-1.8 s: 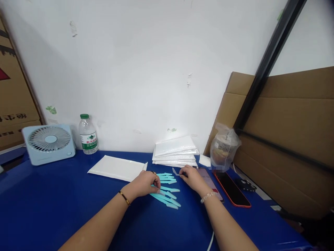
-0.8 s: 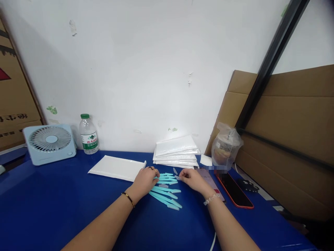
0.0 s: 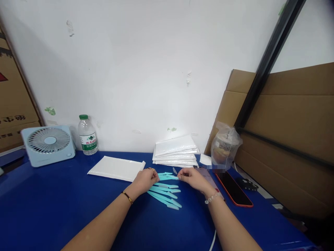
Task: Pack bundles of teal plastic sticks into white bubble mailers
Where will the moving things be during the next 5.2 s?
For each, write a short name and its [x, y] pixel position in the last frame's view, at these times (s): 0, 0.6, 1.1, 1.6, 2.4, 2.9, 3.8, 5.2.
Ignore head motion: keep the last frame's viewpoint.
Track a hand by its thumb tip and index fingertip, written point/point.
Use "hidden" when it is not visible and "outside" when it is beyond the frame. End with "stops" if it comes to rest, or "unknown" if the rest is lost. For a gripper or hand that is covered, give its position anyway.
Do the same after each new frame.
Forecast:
bundle of teal plastic sticks: [165, 192] [165, 192] [165, 192] [165, 192] [165, 192] [165, 192] [166, 192] [168, 177]
teal plastic stick: hidden [163, 179] [166, 172] [167, 173] hidden hidden hidden hidden
left hand: [158, 179]/[157, 180] [155, 177]/[155, 180] [157, 174]/[156, 176] [158, 175]/[157, 177] [153, 174]/[154, 175] [155, 173]/[155, 175] [162, 200]/[163, 172] [128, 186]/[133, 155]
right hand: [179, 177]/[178, 180] [182, 173]/[176, 173] [183, 165]/[184, 164] [177, 171]/[177, 170] [180, 170]/[181, 170] [178, 174]/[178, 172] [174, 183]/[174, 178] [172, 184]/[176, 185]

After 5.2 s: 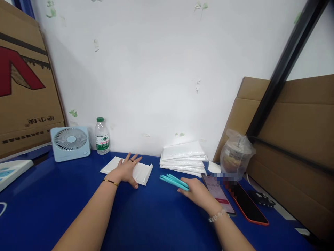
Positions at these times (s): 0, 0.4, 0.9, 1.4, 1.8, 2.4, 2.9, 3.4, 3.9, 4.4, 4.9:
white bubble mailer: [127, 170] [139, 178] [141, 179] [150, 173] [138, 174] [135, 246] [135, 235] [129, 203] [130, 170] [134, 154] [126, 163]
white bubble mailer: [183, 150] [183, 150] [183, 150] [183, 150] [183, 150] [183, 150] [183, 150] [183, 150] [182, 150] [179, 143] [167, 160]
bundle of teal plastic sticks: [175, 182] [174, 178] [177, 182] [166, 160] hidden hidden hidden hidden hidden hidden hidden
left hand: [136, 187]/[142, 157] [154, 194]/[160, 175] [158, 189]/[161, 174] [161, 170]/[163, 155] [150, 167]/[159, 154] outside outside [145, 216]/[156, 192] [146, 182]/[151, 170] [146, 157]/[148, 151] [163, 180]/[165, 158]
right hand: [180, 190]/[183, 191] [177, 184]/[179, 185] [190, 181]/[187, 181] [167, 148]/[166, 151] [167, 154]/[152, 150] outside outside [158, 186]/[161, 188] [198, 159]/[190, 147] [195, 138]/[193, 137] [186, 155]/[185, 155]

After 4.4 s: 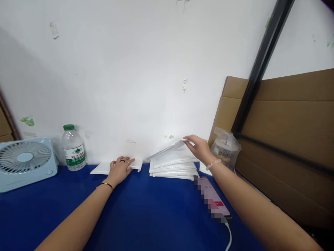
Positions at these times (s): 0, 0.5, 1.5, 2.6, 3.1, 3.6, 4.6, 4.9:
white bubble mailer: [170, 149] [158, 173] [143, 164] [129, 183] [141, 184] [127, 191] [95, 206] [95, 206]
bundle of teal plastic sticks: hidden hidden [178, 200] [171, 234] stops
teal plastic stick: hidden hidden hidden hidden hidden hidden [163, 200] [165, 190]
left hand: [133, 167]/[136, 160] [153, 202]/[155, 169] [144, 147]/[138, 141] [110, 173]/[116, 167] [125, 173]/[131, 170] unknown
right hand: [186, 142]/[183, 140] [178, 164]/[178, 163] [174, 179]/[176, 190] [161, 205]/[159, 190] [160, 203]/[157, 191] [167, 198]/[166, 199] [171, 199]/[171, 197] [177, 189]/[178, 189]

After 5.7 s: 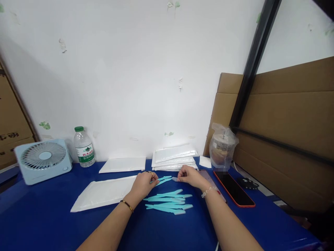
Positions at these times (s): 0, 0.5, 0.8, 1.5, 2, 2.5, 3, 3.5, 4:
left hand: [158, 181]/[157, 182] [160, 187]/[159, 190] [156, 181]/[157, 180] [156, 180]/[157, 179] [163, 193]/[160, 196] [158, 183]/[155, 182] [161, 188]/[159, 190] [159, 190]/[160, 187] [161, 189]/[160, 191]
right hand: [178, 180]/[179, 179] [177, 188]/[178, 186] [183, 186]/[183, 182] [180, 182]/[180, 181] [179, 191]/[178, 191] [180, 180]/[180, 179] [177, 186]/[177, 187] [179, 207]/[180, 202] [177, 186]/[178, 185]

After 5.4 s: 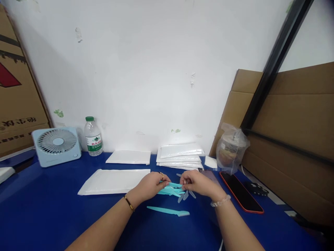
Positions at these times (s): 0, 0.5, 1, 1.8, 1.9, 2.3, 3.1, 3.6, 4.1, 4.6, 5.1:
teal plastic stick: [169, 211] [175, 212] [175, 185] [169, 172] [168, 171] [171, 171] hidden hidden hidden hidden hidden
left hand: [169, 183]/[171, 185] [169, 211]/[169, 201] [170, 188]/[167, 191] [162, 170]/[160, 176] [163, 170]/[161, 176] [164, 177]/[166, 172] [160, 171]/[160, 173] [161, 172]/[160, 174] [162, 177]/[162, 173] [164, 180]/[163, 182] [162, 175]/[161, 177]
right hand: [184, 188]/[182, 188] [189, 183]/[186, 184] [184, 185]/[180, 181] [181, 168]/[181, 170] [180, 170]/[179, 170] [180, 170]/[180, 171] [183, 169]/[182, 169] [179, 172]/[177, 172] [181, 176]/[180, 175] [187, 184]/[185, 182] [185, 178]/[184, 179]

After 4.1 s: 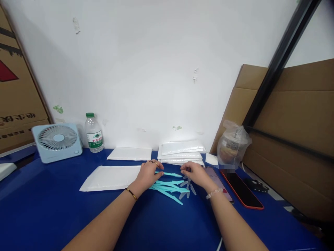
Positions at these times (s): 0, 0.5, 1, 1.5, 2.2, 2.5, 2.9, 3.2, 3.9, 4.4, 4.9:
left hand: [163, 173]/[163, 170] [165, 176]/[164, 178] [163, 172]/[162, 174] [166, 173]/[166, 173] [163, 178]/[162, 183] [164, 176]/[163, 182] [164, 174]/[163, 178] [165, 173]/[164, 177] [169, 183]/[168, 181] [165, 179]/[164, 182] [163, 173]/[164, 172]
right hand: [182, 172]/[181, 171] [188, 180]/[186, 178] [186, 175]/[185, 175] [177, 174]/[176, 176] [189, 182]/[188, 183] [187, 180]/[187, 182] [187, 177]/[187, 179] [187, 176]/[187, 178] [194, 182]/[190, 179] [190, 182]/[191, 180] [184, 175]/[184, 175]

